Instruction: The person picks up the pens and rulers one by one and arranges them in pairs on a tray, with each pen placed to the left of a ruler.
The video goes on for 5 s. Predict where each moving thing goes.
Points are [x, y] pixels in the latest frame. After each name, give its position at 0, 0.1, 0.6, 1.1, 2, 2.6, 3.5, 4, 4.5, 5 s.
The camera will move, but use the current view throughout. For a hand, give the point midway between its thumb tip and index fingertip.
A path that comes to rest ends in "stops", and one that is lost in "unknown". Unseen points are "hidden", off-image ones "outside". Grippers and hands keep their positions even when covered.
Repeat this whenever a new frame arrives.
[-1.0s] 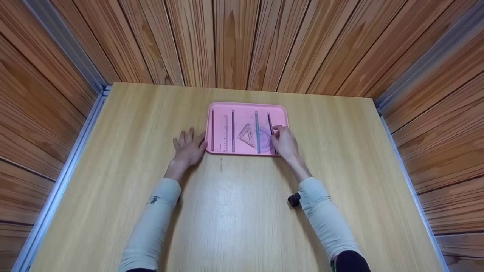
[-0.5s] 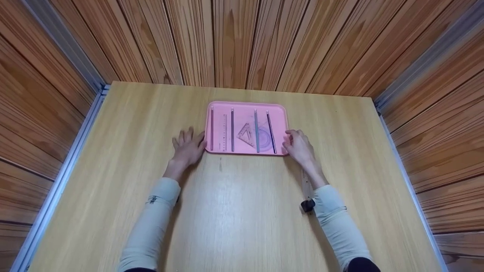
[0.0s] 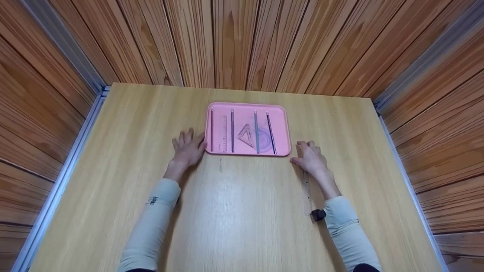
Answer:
clear plastic ruler: [306, 194] [306, 194] [306, 194] [306, 194] [306, 194] [306, 194] [307, 195] [304, 197] [304, 191] [304, 184]
right hand: [298, 150] [300, 153] [302, 168] [304, 173] [303, 177] [304, 185] [302, 181] [301, 183] [301, 173] [304, 164]

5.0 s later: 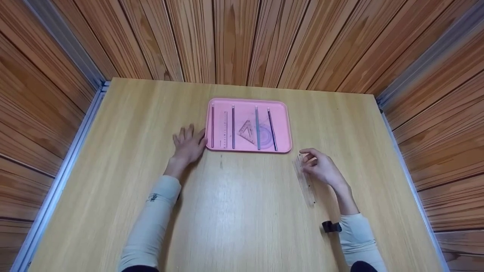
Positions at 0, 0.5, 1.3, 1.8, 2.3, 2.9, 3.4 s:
clear plastic ruler: [305, 181] [302, 164] [293, 138] [288, 127] [287, 131] [284, 135] [282, 134]
right hand: [305, 161] [303, 144] [297, 120] [291, 110] [288, 115] [283, 127] [283, 126]

